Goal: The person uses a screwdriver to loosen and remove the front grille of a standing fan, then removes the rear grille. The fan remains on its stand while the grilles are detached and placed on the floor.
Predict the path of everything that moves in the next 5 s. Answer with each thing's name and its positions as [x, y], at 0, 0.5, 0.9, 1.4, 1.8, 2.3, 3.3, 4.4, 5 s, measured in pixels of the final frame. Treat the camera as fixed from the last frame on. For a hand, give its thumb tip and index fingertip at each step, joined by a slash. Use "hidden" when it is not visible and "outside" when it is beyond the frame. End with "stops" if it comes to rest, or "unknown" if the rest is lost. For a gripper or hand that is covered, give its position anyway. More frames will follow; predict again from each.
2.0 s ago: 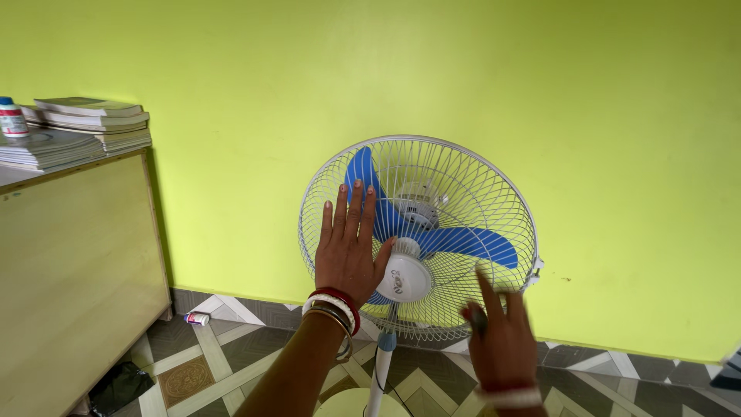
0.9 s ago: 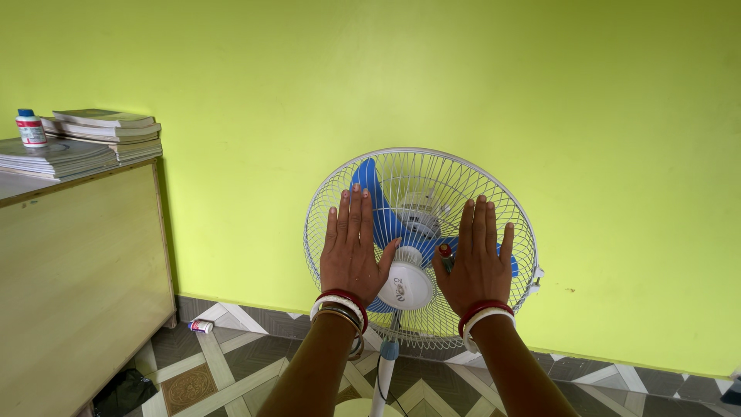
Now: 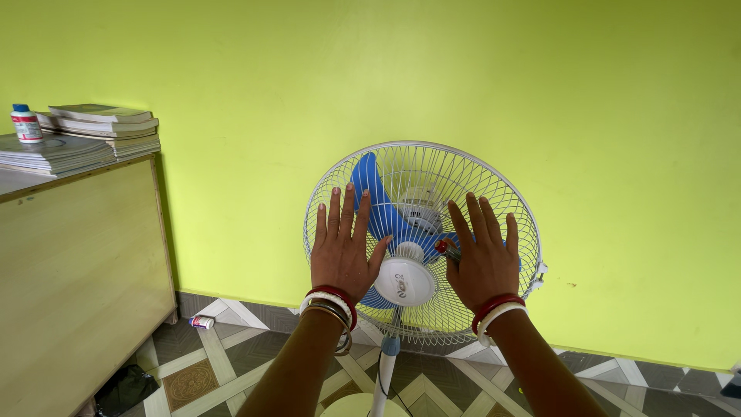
white standing fan with blue blades: [421, 243] [417, 245] [415, 247] [413, 245] [412, 245] [408, 248] [407, 249] [400, 245] [394, 239]
green screwdriver with red cap: [449, 250] [515, 253] [532, 262] [530, 265] [518, 274] [505, 283] [523, 314] [516, 335] [573, 308]
left hand: [388, 236]/[363, 191] [388, 242]/[363, 200] [409, 258]/[363, 203] [406, 264]/[363, 202] [379, 274]/[353, 201] [387, 218]/[338, 201] [464, 271]/[410, 196] [420, 256]/[374, 186] [477, 332]/[519, 280]
right hand: [452, 256]/[452, 204] [509, 246]/[538, 212] [524, 236]/[542, 231] [523, 238]/[529, 233] [509, 245]/[533, 244] [496, 251]/[523, 245] [520, 281]/[520, 282] [493, 320]/[493, 301] [549, 283]/[554, 298]

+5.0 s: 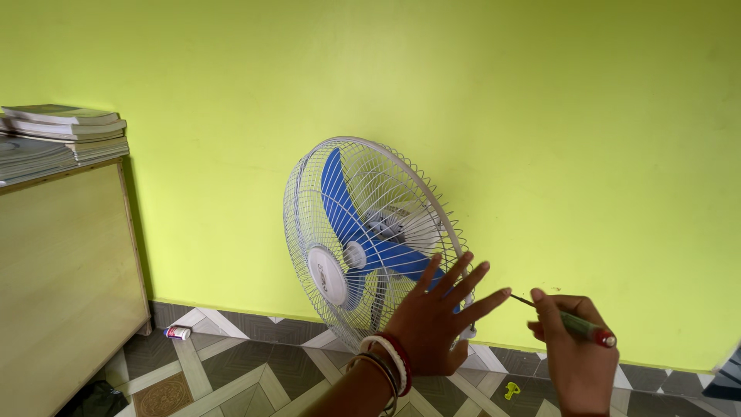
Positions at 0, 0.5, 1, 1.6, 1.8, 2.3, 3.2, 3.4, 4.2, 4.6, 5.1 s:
green screwdriver with red cap: [563, 319] [535, 322] [526, 310] [486, 301] [487, 301] [514, 301] [474, 309] [468, 309] [492, 332] [488, 345] [477, 355]
left hand: [464, 344]/[507, 290] [452, 346]/[460, 316] [444, 337]/[451, 318] [418, 339]/[425, 314] [419, 343]/[383, 314] [434, 350]/[406, 313] [425, 364]/[405, 328] [426, 366]/[407, 329] [422, 361]/[417, 318] [423, 328]/[420, 279] [428, 272]/[414, 227]
right hand: [538, 293]/[544, 307] [514, 316]/[528, 311] [506, 318]/[580, 276] [466, 313]/[534, 261] [470, 310]/[537, 259] [495, 309]/[599, 269] [461, 318]/[506, 270] [456, 320]/[496, 266] [495, 333]/[539, 328] [495, 351]/[531, 348] [450, 339]/[477, 321]

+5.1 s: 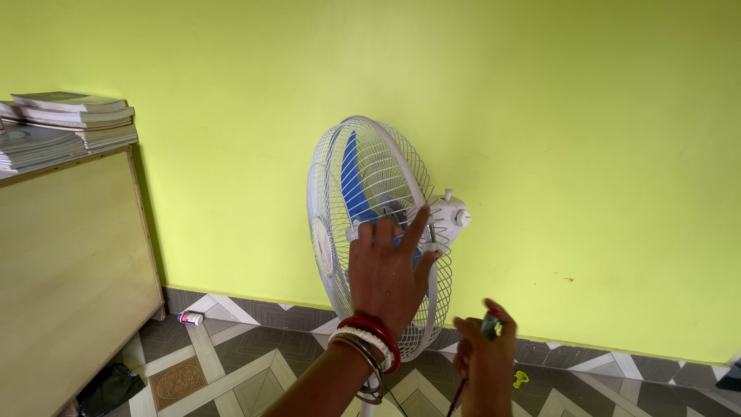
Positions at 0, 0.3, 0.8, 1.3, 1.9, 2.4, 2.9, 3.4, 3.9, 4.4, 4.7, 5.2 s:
green screwdriver with red cap: [484, 338] [452, 342] [467, 299] [518, 270] [462, 281] [442, 278] [437, 279] [436, 281] [433, 278] [431, 274] stops
left hand: [437, 255]/[423, 209] [437, 264]/[439, 198] [431, 220]/[423, 181] [425, 236]/[418, 179] [422, 245]/[418, 177] [424, 263]/[421, 181] [420, 262]/[419, 182] [417, 258]/[418, 186] stops
right hand: [458, 322]/[484, 305] [423, 326]/[446, 317] [434, 293]/[445, 297] [546, 265]/[543, 257] [467, 311]/[476, 289] [442, 307]/[450, 269] [432, 304]/[443, 265] [430, 305]/[442, 265] [432, 305]/[440, 265] [436, 299]/[439, 265] [439, 297]/[437, 260] [429, 272]/[428, 256]

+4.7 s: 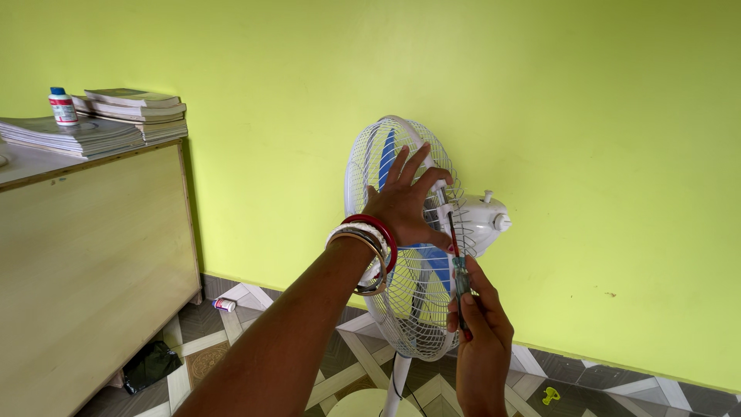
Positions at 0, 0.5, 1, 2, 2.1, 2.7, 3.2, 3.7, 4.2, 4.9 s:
green screwdriver with red cap: [461, 273] [457, 270] [451, 251] [450, 274] [457, 264] [450, 235] [450, 205] [447, 200] [443, 198] [442, 205]
left hand: [447, 257]/[449, 187] [447, 258]/[448, 189] [432, 232]/[440, 159] [453, 206]/[424, 138] [454, 195]/[421, 131] [448, 168]/[403, 117] [440, 177]/[419, 150] [435, 174]/[413, 154] [434, 176]/[415, 153] [414, 148]/[423, 136]
right hand: [468, 297]/[468, 261] [460, 271]/[459, 255] [457, 244]/[452, 234] [422, 279]/[438, 275] [427, 272]/[443, 266] [444, 241]/[458, 224] [448, 211]/[453, 198] [445, 207]/[449, 195] [439, 203]/[448, 189] [447, 208]/[446, 203]

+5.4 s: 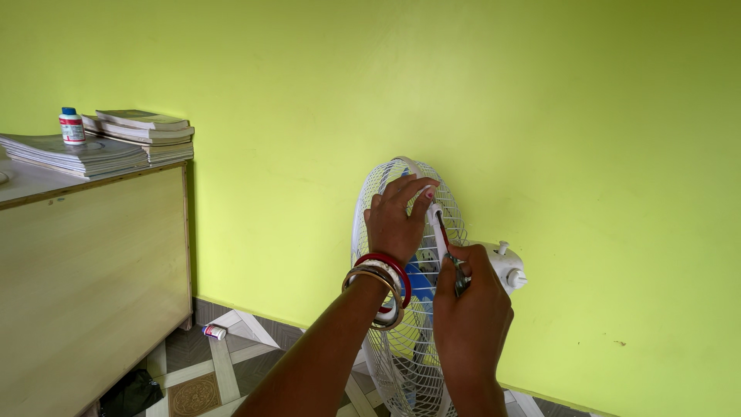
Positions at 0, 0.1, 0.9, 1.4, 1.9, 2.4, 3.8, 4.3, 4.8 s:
green screwdriver with red cap: [453, 262] [452, 263] [463, 279] [459, 276] [461, 274] stops
left hand: [432, 192]/[433, 188] [441, 197]/[433, 189] [449, 212]/[436, 191] [436, 210]/[439, 192] [453, 220]/[441, 195] [456, 227]/[441, 193] stops
right hand: [448, 263]/[452, 256] [449, 262]/[453, 255] [472, 291]/[470, 278] [460, 287]/[463, 270] [465, 277]/[468, 277] [456, 291]/[473, 272] [476, 296]/[475, 279] [462, 298]/[475, 275] [476, 291]/[477, 275]

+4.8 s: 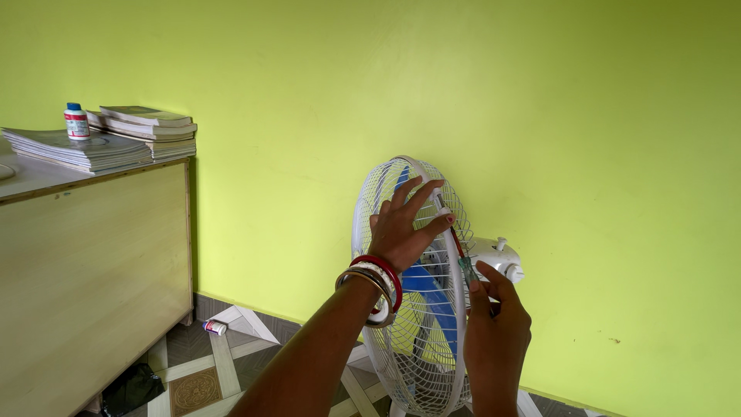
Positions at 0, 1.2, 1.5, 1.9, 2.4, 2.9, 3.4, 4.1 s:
right hand: [476, 285]/[477, 269] [465, 280]/[470, 266] [479, 276]/[477, 258] [456, 290]/[470, 268] [472, 279]/[471, 273] [480, 285]/[481, 268] [472, 287]/[466, 260] [474, 275]/[472, 261]

